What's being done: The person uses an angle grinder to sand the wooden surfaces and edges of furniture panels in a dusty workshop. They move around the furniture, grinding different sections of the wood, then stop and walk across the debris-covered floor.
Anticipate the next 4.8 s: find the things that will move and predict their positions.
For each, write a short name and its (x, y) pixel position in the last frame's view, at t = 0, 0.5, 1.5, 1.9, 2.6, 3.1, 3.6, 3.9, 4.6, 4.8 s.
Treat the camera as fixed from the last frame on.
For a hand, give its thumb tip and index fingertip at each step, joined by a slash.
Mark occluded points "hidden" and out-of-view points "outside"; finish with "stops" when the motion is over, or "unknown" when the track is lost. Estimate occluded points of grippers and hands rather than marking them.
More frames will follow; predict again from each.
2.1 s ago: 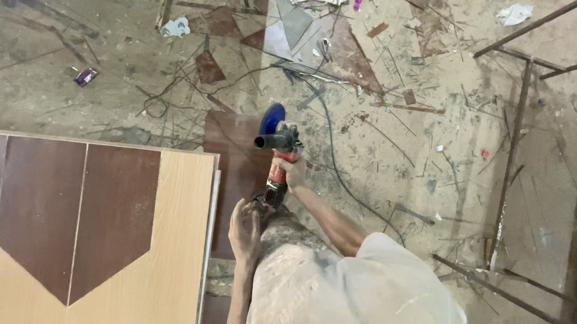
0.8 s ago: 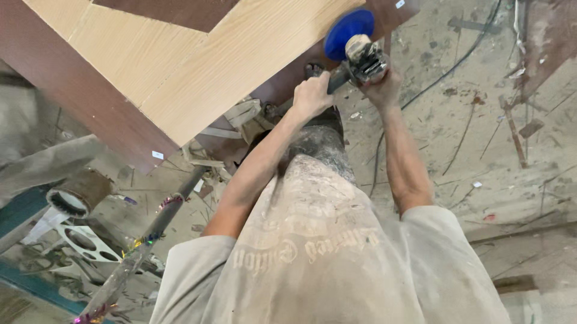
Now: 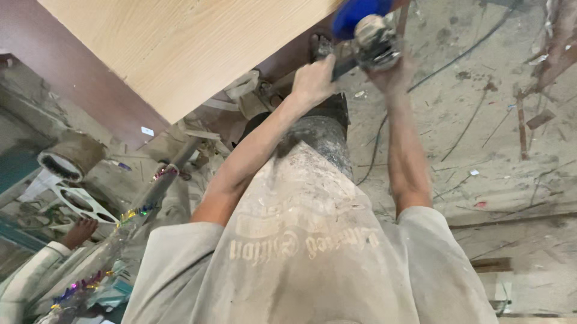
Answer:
red angle grinder with blue disc: (374, 45) (330, 60) (209, 129) (271, 92) (197, 135) (167, 154) (220, 124) (188, 141) (236, 162) (268, 178)
left hand: (332, 82)/(328, 64) (299, 95)/(291, 81) (212, 150)/(203, 138) (250, 113)/(243, 101) (189, 152)/(184, 142) (173, 169)/(166, 163) (208, 139)/(201, 130) (182, 157)/(173, 146) (156, 153)/(145, 140) (161, 124)/(151, 107)
right hand: (389, 45)/(384, 26) (327, 61)/(332, 40) (210, 141)/(214, 122) (249, 104)/(268, 94) (181, 138)/(182, 127) (162, 167)/(161, 153) (197, 135)/(210, 126) (175, 148)/(178, 133) (224, 166)/(236, 162) (250, 174)/(254, 178)

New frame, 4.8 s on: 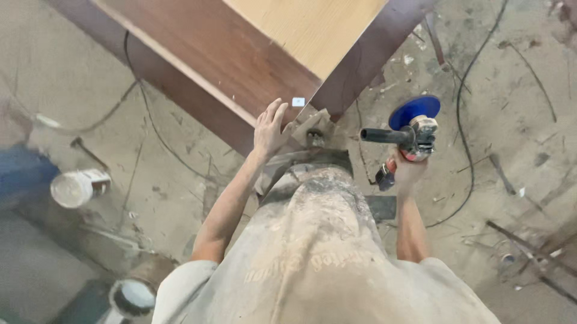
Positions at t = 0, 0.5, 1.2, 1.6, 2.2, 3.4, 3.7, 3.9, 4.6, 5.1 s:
red angle grinder with blue disc: (417, 140) (388, 198) (260, 200) (261, 171) (222, 133) (256, 162) (208, 123) (180, 99) (83, 24) (148, 77)
left hand: (290, 127)/(284, 105) (297, 144)/(305, 115) (224, 170)/(236, 165) (227, 156)/(232, 149) (190, 124)/(196, 116) (222, 142)/(232, 136) (174, 112)/(183, 100) (146, 90)/(156, 80) (48, 29)/(56, 20) (103, 55)/(117, 50)
right hand: (391, 149)/(397, 152) (363, 188)/(374, 194) (248, 199)/(263, 210) (247, 168)/(268, 175) (210, 128)/(232, 132) (243, 157)/(256, 162) (199, 120)/(219, 127) (169, 94)/(189, 101) (82, 42)/(104, 38) (143, 84)/(159, 86)

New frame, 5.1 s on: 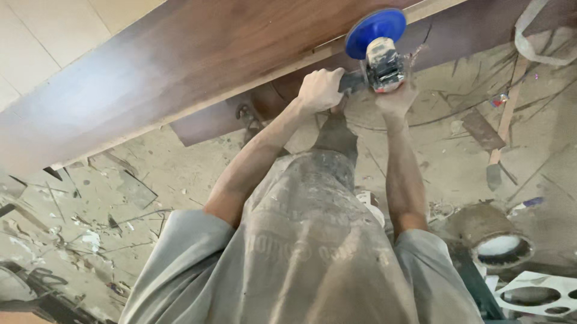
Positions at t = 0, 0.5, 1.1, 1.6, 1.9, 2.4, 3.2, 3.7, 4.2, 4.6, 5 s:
red angle grinder with blue disc: (383, 65) (277, 99) (183, 133) (267, 110) (228, 119) (152, 147) (160, 149) (103, 169) (80, 185) (124, 188) (179, 227)
black power cord with taped splice: (415, 54) (415, 54) (415, 54) (415, 54) (415, 54) (415, 54) (415, 54) (415, 54) (415, 54) (415, 54) (136, 186)
left hand: (340, 93)/(339, 77) (247, 124)/(245, 114) (178, 156)/(174, 151) (228, 131)/(229, 122) (201, 142)/(198, 131) (140, 166)/(136, 157) (140, 169)/(137, 156) (106, 181)/(101, 172) (74, 202)/(73, 196) (62, 205)/(57, 192) (139, 230)/(141, 225)
right hand: (374, 81)/(388, 65) (270, 107)/(287, 91) (193, 146)/(198, 126) (266, 123)/(280, 113) (230, 127)/(241, 116) (150, 155)/(157, 142) (159, 158)/(168, 149) (84, 177)/(86, 171) (88, 192)/(85, 179) (116, 195)/(126, 192) (190, 218)/(195, 211)

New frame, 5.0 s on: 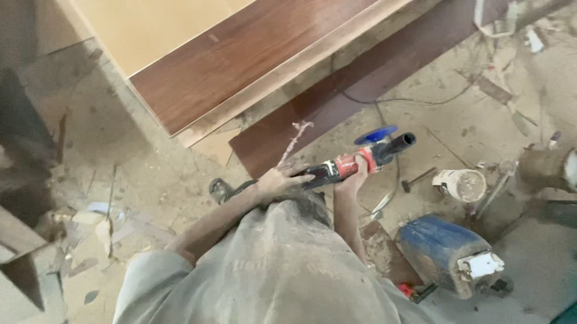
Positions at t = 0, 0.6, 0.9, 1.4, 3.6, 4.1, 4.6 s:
red angle grinder with blue disc: (358, 162) (445, 153) (493, 144) (565, 105) outside outside outside
black power cord with taped splice: (298, 133) (345, 120) (376, 121) (442, 98) outside outside outside
left hand: (300, 196)/(312, 177) (397, 160)/(415, 151) (445, 63)/(453, 43) unknown
right hand: (360, 156)/(359, 152) (443, 153)/(434, 148) (501, 140)/(499, 137) outside/(574, 99) outside outside outside

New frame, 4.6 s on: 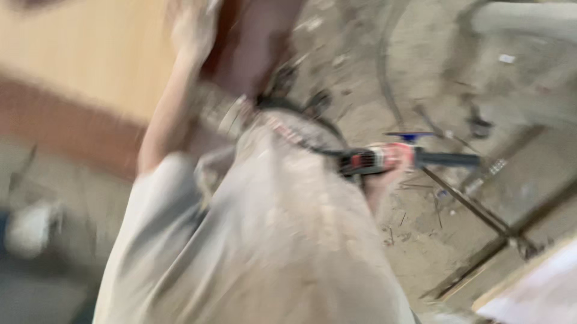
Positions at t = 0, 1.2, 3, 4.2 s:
red angle grinder with blue disc: (391, 157) (419, 154) (407, 116) outside
black power cord with taped splice: (275, 126) (281, 120) hidden outside
left hand: (216, 15)/outside (262, 111)/(258, 110) unknown
right hand: (407, 151)/(394, 157) (430, 149)/(419, 146) (421, 108)/(412, 116) outside

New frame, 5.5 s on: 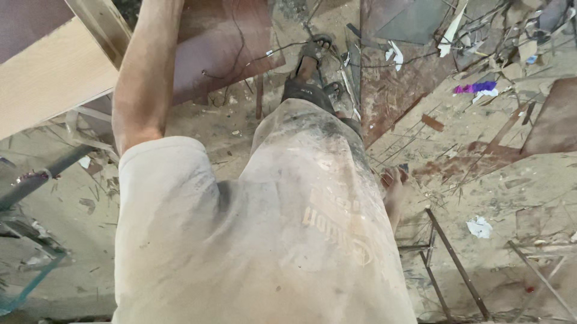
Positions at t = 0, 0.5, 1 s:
right hand: (398, 160)/(400, 159) (397, 161)/(396, 160) (393, 176)/(393, 173)

